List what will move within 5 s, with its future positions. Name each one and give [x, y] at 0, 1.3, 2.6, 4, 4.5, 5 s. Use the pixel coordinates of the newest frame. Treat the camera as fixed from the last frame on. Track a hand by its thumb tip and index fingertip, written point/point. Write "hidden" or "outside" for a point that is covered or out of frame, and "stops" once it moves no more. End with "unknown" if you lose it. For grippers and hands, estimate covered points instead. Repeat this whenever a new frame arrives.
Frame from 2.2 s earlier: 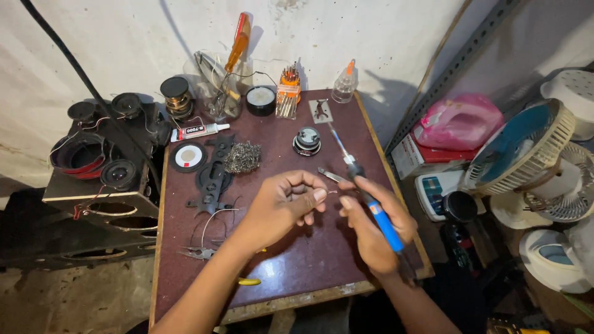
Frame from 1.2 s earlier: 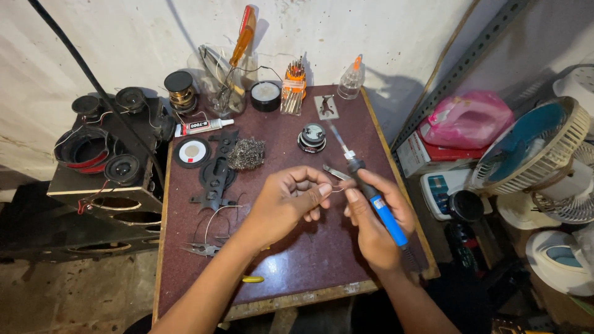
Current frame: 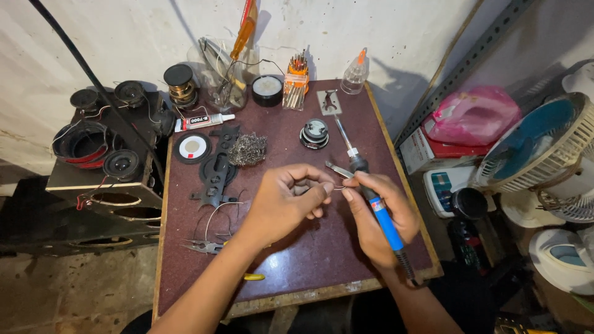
left hand: [329, 189]/[334, 183] [331, 192]/[337, 187] [333, 185]/[337, 181] [333, 191]/[341, 184] [334, 192]/[346, 186] [327, 189]/[334, 182]
right hand: [343, 187]/[355, 173] [350, 188]/[360, 170] [346, 188]/[362, 168] [348, 186]/[362, 167] [349, 187]/[364, 162] [360, 189]/[367, 168]

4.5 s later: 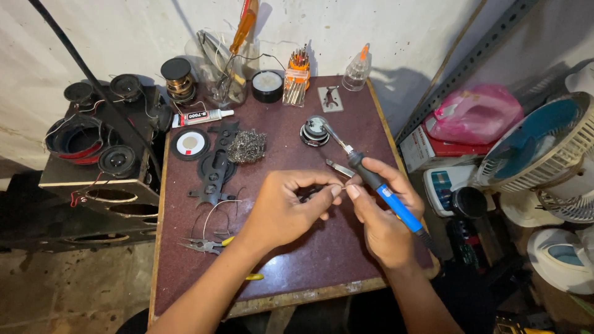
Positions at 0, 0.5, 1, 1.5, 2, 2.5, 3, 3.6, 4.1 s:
blue-handled soldering iron: [377, 184] [381, 187] [396, 234] [380, 246] [370, 244] stops
thin red wire: [343, 187] [339, 183] [332, 178] [321, 172] stops
left hand: [336, 191]/[348, 185] [329, 188]/[336, 180] [328, 181]/[331, 178] [312, 175]/[320, 175] [311, 176]/[320, 175] [313, 178]/[320, 176] [312, 177]/[321, 174] [317, 175]/[321, 176] [318, 173]/[322, 174]
right hand: [351, 186]/[367, 161] [363, 188]/[370, 167] [392, 240]/[393, 206] [370, 250]/[372, 226] [361, 249]/[364, 227] [360, 248]/[365, 225] [368, 249]/[370, 225] [362, 249]/[365, 226] [362, 248]/[367, 225]

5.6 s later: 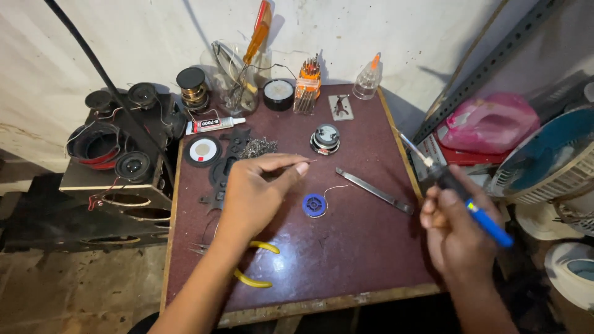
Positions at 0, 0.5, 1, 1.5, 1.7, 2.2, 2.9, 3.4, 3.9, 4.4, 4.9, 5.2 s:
blue-handled soldering iron: [458, 193] [419, 160] [415, 157] [432, 151] [437, 160] [413, 196] [402, 204] [415, 205] [420, 204] [455, 187] [461, 198] [463, 199]
thin red wire: [310, 161] [315, 155] [319, 150] [336, 171] [346, 184] [368, 205] [347, 191] [353, 198] [352, 207] hidden hidden hidden
left hand: [304, 168]/[308, 163] [307, 155]/[310, 148] [311, 147]/[316, 145] [316, 154]/[320, 149] [342, 184]/[344, 179] [362, 208]/[366, 206] [345, 195]/[345, 188] [355, 211]/[352, 198] [351, 209]/[345, 188] [266, 105]/[261, 100] [261, 84]/[266, 81] [263, 91]/[268, 85]
right hand: [442, 194]/[453, 167] [407, 158]/[402, 145] [404, 152]/[395, 147] [423, 145]/[416, 125] [416, 168]/[422, 145] [375, 212]/[391, 189] [361, 222]/[378, 189] [373, 211]/[399, 191] [374, 204]/[402, 193] [424, 185]/[441, 168] [427, 202]/[442, 179] [427, 204]/[443, 182]

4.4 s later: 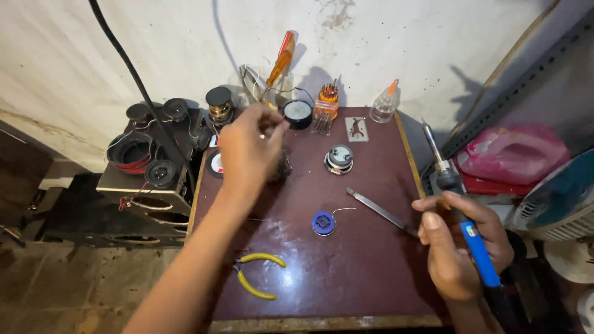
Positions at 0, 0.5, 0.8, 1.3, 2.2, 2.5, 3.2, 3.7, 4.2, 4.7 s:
blue-handled soldering iron: [462, 217] [468, 228] [469, 230] [469, 226] [419, 289] [422, 290] [421, 268] [392, 230] [385, 225] [385, 222]
left hand: [284, 126]/[279, 122] [281, 106]/[286, 103] [283, 111]/[288, 106] [302, 148]/[300, 149] [342, 208]/[335, 194] [343, 212]/[336, 197] [341, 217]/[333, 196] [341, 219]/[335, 197] [343, 220]/[335, 198] [344, 221]/[340, 199]
right hand: [431, 212]/[448, 196] [433, 230]/[449, 208] [432, 231]/[450, 211] [461, 233]/[463, 203] [411, 292]/[410, 261] [413, 292]/[410, 261] [412, 271]/[417, 241] [355, 228]/[376, 209] [352, 219]/[372, 201] [353, 220]/[373, 199]

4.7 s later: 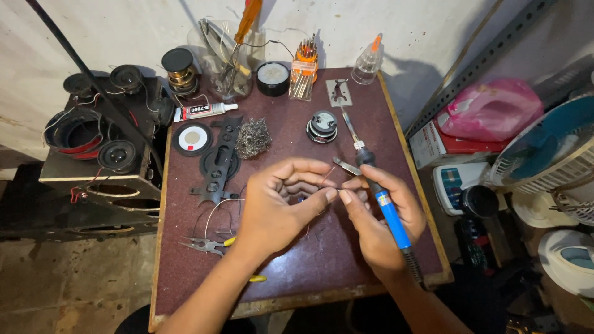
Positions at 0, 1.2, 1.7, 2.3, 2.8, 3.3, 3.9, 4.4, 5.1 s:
blue-handled soldering iron: [378, 191] [381, 189] [385, 187] [392, 244] [381, 267] [378, 265] [377, 265] [377, 263] [384, 255]
thin red wire: [334, 187] [337, 187] [335, 186] [327, 183] stops
left hand: [334, 193]/[328, 171] [338, 195]/[328, 167] [335, 192]/[324, 161] [324, 187]/[317, 163] [323, 186]/[313, 159] [322, 185]/[312, 157] [321, 185]/[311, 157] [327, 186]/[311, 157] [322, 186]/[312, 161]
right hand: [343, 192]/[363, 168] [352, 189]/[367, 167] [363, 187]/[372, 163] [387, 257]/[383, 224] [371, 275]/[370, 246] [367, 273]/[365, 245] [366, 271]/[364, 242] [366, 270]/[364, 242] [375, 262]/[372, 236]

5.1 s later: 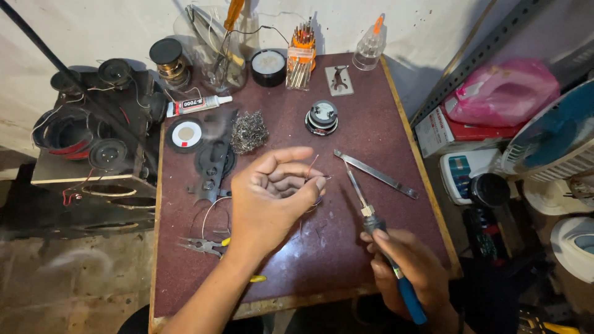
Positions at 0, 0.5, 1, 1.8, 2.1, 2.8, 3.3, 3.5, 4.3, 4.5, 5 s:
blue-handled soldering iron: [388, 254] [396, 251] [386, 188] [374, 188] [374, 188] [385, 186] [372, 185] [372, 185] [379, 180] [389, 185] [390, 257]
thin red wire: [322, 177] [324, 178] [329, 181] [332, 184] [334, 184] [330, 180] [333, 185] [333, 187] [335, 184] [332, 183] [326, 177]
left hand: [321, 182]/[310, 156] [323, 181]/[313, 159] [329, 188]/[320, 164] [330, 187]/[322, 164] [333, 188]/[323, 166] [330, 186]/[318, 164] [334, 190]/[324, 165] [335, 193]/[327, 167] [333, 188]/[325, 166] [331, 186]/[321, 164] [324, 181]/[315, 158]
right hand: [379, 261]/[376, 233] [387, 258]/[386, 231] [351, 192]/[372, 158] [340, 189]/[362, 159] [342, 187]/[361, 159] [355, 185]/[372, 158] [344, 187]/[357, 159] [345, 187]/[355, 159] [353, 183]/[366, 151] [363, 185]/[377, 156] [385, 267]/[392, 224]

